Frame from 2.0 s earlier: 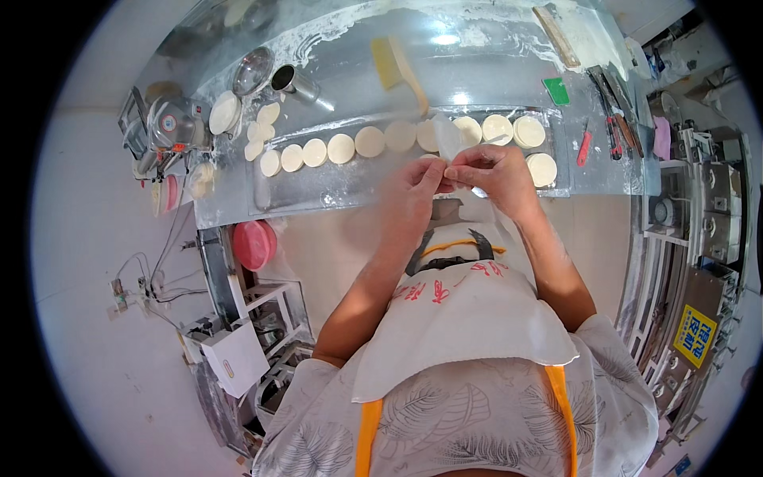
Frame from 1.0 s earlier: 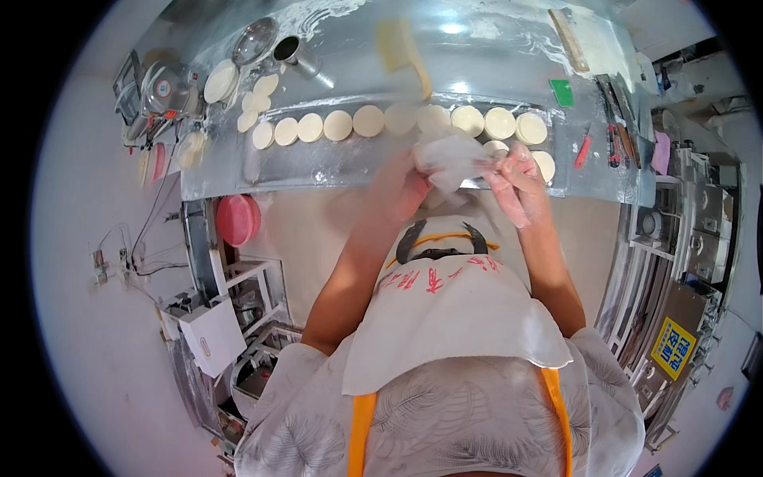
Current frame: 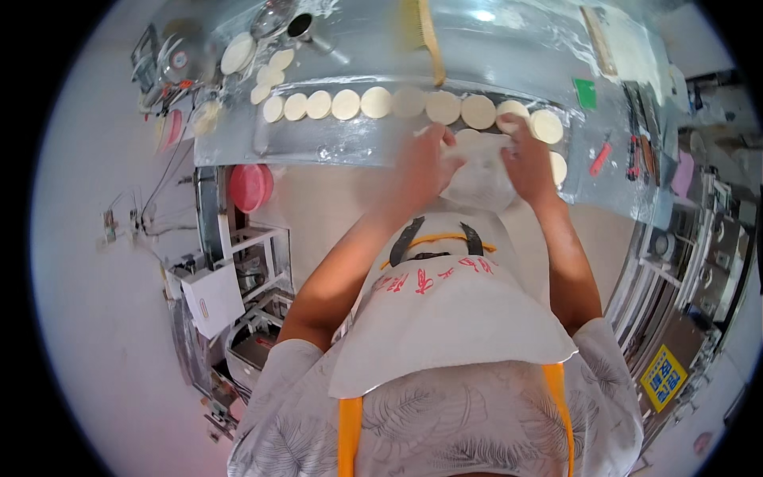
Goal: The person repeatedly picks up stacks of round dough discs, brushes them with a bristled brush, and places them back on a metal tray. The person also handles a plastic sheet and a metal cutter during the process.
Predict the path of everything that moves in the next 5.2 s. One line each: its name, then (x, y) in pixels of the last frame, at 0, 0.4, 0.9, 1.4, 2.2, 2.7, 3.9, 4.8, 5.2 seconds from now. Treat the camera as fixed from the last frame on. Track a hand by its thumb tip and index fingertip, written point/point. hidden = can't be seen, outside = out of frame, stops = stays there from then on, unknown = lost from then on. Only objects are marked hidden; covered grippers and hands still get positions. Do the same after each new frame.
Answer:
clear plastic bag: (479, 171) (394, 138) (268, 155) (242, 139) (231, 140) (221, 139) hidden (227, 134) (227, 134)
stack of round dough discs: (469, 141) (469, 141) (469, 141) (469, 141) (469, 141) (469, 141) (469, 141) (403, 161) (405, 127)
left hand: (458, 149)/(444, 156) (332, 124)/(331, 126) (261, 150)/(263, 151) (234, 146)/(231, 157) (228, 141)/(230, 149) (231, 143)/(221, 131) (382, 191)/(387, 196) (399, 162)/(398, 163) (384, 145)/(395, 124)
right hand: (508, 147)/(510, 113) (427, 155)/(404, 131) (301, 140)/(303, 138) (266, 128)/(272, 112) (250, 135)/(236, 122) (246, 135)/(239, 118) (456, 139)/(458, 133) (412, 162)/(424, 157) (420, 113)/(412, 116)

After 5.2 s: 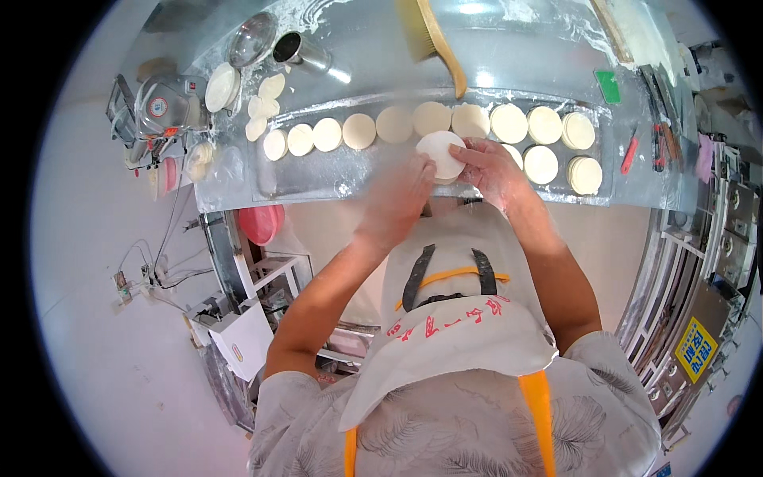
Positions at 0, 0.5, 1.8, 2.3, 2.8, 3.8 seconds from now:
wooden brush with yellow bristles: (429, 36) (429, 36) (429, 16) (444, 12) (423, 38) (435, 15)
stack of round dough discs: (440, 156) (405, 99) (392, 35) (387, 40) (387, 56) (395, 52)
left hand: (423, 182)/(433, 158) (395, 106)/(417, 102) (387, 42)/(391, 43) (381, 44)/(385, 41) (391, 68)/(392, 48) (391, 60)/(396, 56)
right hand: (458, 141)/(446, 142) (421, 94)/(423, 92) (468, 34)/(475, 34) (487, 37)/(492, 31) (482, 67)/(481, 62) (495, 52)/(495, 49)

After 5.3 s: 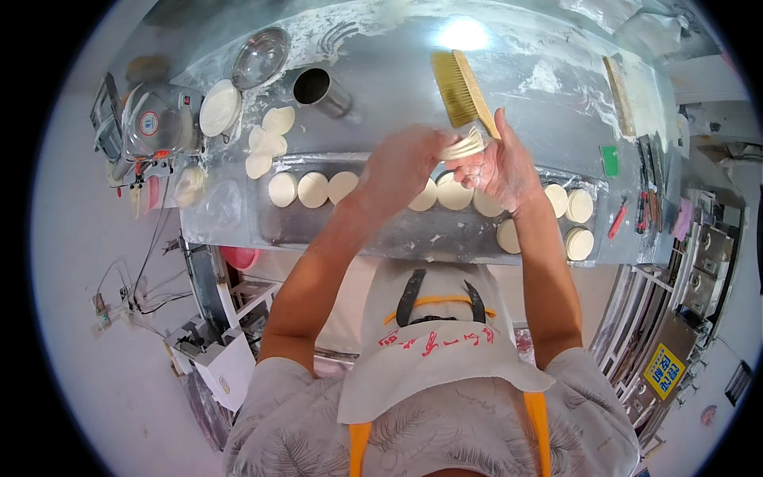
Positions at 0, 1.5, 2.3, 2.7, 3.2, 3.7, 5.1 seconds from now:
stack of round dough discs: (460, 147) (424, 226) (419, 233) (408, 229) (395, 241) (392, 241) (355, 238)
single round dough disc: hidden hidden hidden (454, 141) (414, 115) stops
left hand: (440, 157)/(456, 137) (429, 240)/(436, 217) (426, 249)/(430, 222) (409, 241)/(411, 216) (402, 248)/(406, 227) (402, 251)/(401, 229) (351, 240)/(353, 223)
right hand: (487, 117)/(460, 136) (443, 207)/(441, 192) (439, 218)/(435, 210) (446, 137)/(450, 131) (408, 234)/(397, 218) (417, 244)/(404, 239) (454, 163)/(463, 151)

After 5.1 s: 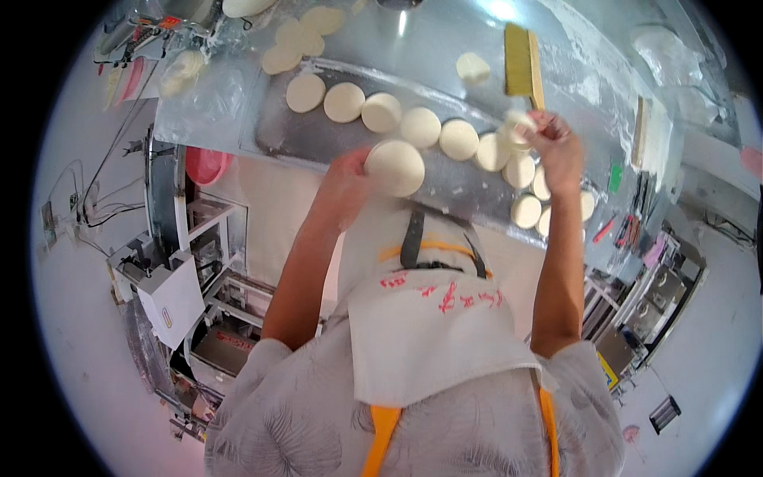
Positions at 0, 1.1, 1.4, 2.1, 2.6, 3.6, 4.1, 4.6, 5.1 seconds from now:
stack of round dough discs: (395, 168) (250, 204) (240, 172) (198, 169) (197, 161) (193, 127) (181, 118) (182, 128) (183, 135)
single round dough disc: (516, 130) (267, 150) (271, 138) (271, 138) (271, 138) (271, 138) (271, 138) hidden hidden
left hand: (394, 168)/(393, 151) (248, 207)/(249, 191) (239, 177)/(242, 160) (203, 180)/(214, 164) (202, 179)/(212, 161) (183, 130)/(202, 117) (185, 133)/(196, 110) (185, 143)/(194, 125) (188, 151)/(196, 133)
right hand: (517, 127)/(525, 120) (266, 146)/(271, 130) (279, 138)/(280, 127) (208, 166)/(185, 152) (201, 162)/(187, 153) (206, 76)/(216, 63) (183, 111)/(179, 98) (188, 127)/(174, 108) (187, 139)/(172, 128)

